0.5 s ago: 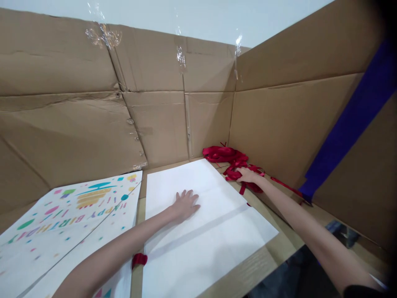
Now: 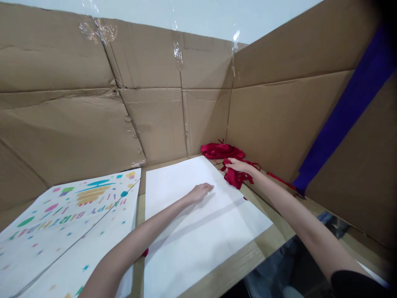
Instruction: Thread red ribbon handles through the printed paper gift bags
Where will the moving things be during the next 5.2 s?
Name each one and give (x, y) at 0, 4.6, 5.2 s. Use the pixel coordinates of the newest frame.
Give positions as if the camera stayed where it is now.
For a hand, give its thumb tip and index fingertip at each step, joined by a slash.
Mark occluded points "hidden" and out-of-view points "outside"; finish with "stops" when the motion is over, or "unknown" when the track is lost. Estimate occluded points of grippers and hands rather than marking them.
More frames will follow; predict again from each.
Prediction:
loose bunch of red ribbons: (238, 174) hidden (183, 179)
dense pile of red ribbons: (221, 151) (229, 154) (230, 154)
right hand: (226, 165)/(225, 165) (222, 150)/(223, 151) (207, 168)/(204, 166)

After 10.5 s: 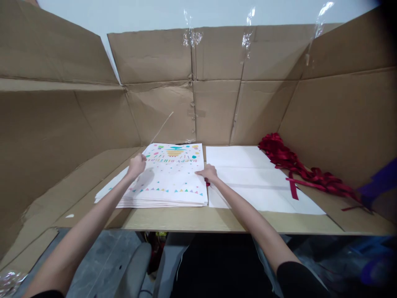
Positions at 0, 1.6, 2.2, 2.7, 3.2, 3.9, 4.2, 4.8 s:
thin metal threading rod: hidden (228, 156) (219, 157) (181, 120) (185, 142) (195, 143) (195, 131) (196, 135)
single red ribbon: hidden (292, 180) (247, 173) (225, 151) (225, 178) (224, 178) (224, 177) (221, 176)
right hand: (196, 173)/(203, 172) (293, 187)/(287, 185) (231, 178)/(231, 173) unknown

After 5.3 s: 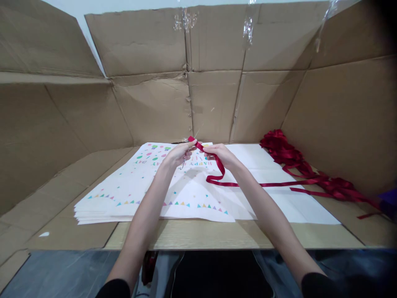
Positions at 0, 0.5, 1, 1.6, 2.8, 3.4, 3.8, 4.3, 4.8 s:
thin metal threading rod: (196, 136) (235, 144) (249, 151) (247, 152) (250, 154) (250, 155) (232, 170) (240, 169) (246, 165)
single red ribbon: (223, 184) (216, 186) (216, 184) (216, 186) (214, 184) (216, 184) (216, 184) (217, 185) (221, 183)
left hand: (200, 141)/(198, 146) (203, 161)/(199, 166) (189, 144)/(190, 144) (193, 147)/(193, 145) (194, 148)/(194, 146) (193, 146)/(194, 146) (192, 141)/(192, 140) (204, 140)/(203, 140) (208, 140)/(206, 139)
right hand: (202, 149)/(204, 154) (202, 156)/(198, 158) (221, 146)/(217, 148) (218, 148)/(216, 152) (220, 148)/(217, 152) (219, 149)/(209, 145) (209, 152)/(202, 147) (208, 146)/(207, 145) (212, 147)/(211, 150)

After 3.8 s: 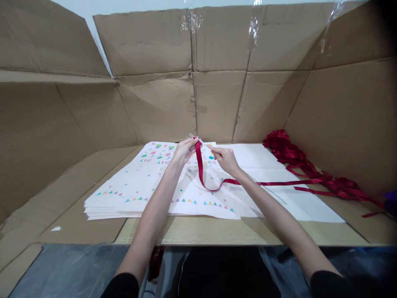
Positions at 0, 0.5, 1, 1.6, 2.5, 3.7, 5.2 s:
printed Happy Birthday gift bag: (170, 178) (170, 178) (170, 178) (170, 178) (161, 177) stops
thin metal threading rod: (237, 169) (247, 167) (252, 163) outside (246, 191) (250, 180) (277, 168)
single red ribbon: (221, 182) (223, 183) (228, 181) (277, 157) (252, 221) (248, 215) (248, 214)
left hand: (198, 139)/(198, 139) (211, 139)/(209, 139) (215, 139)/(213, 138) (209, 195)/(211, 185) (191, 197)/(198, 186) (199, 178)/(202, 175) (201, 182)/(204, 178)
right hand: (214, 151)/(207, 145) (215, 145)/(213, 144) (219, 146)/(218, 148) (296, 85)/(292, 85) (200, 182)/(202, 182) (204, 171)/(203, 175) (218, 176)/(216, 176)

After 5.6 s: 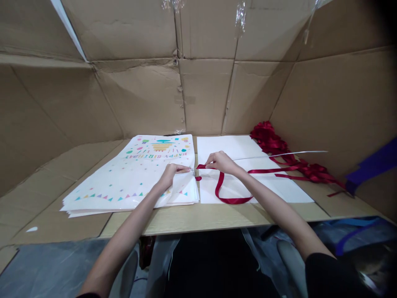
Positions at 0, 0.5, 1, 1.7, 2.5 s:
thin metal threading rod: (261, 156) (247, 171) (233, 178) (223, 174) (195, 177)
single red ribbon: (233, 200) (232, 200) (231, 210) (235, 205) (244, 177)
left hand: (190, 171)/(192, 169) (191, 174)/(193, 170) (184, 188)/(187, 177) (192, 192)/(194, 180) unknown
right hand: (207, 166)/(204, 167) (202, 174)/(201, 175) (191, 179)/(195, 178) (249, 172)/(246, 174) (204, 177)/(201, 181)

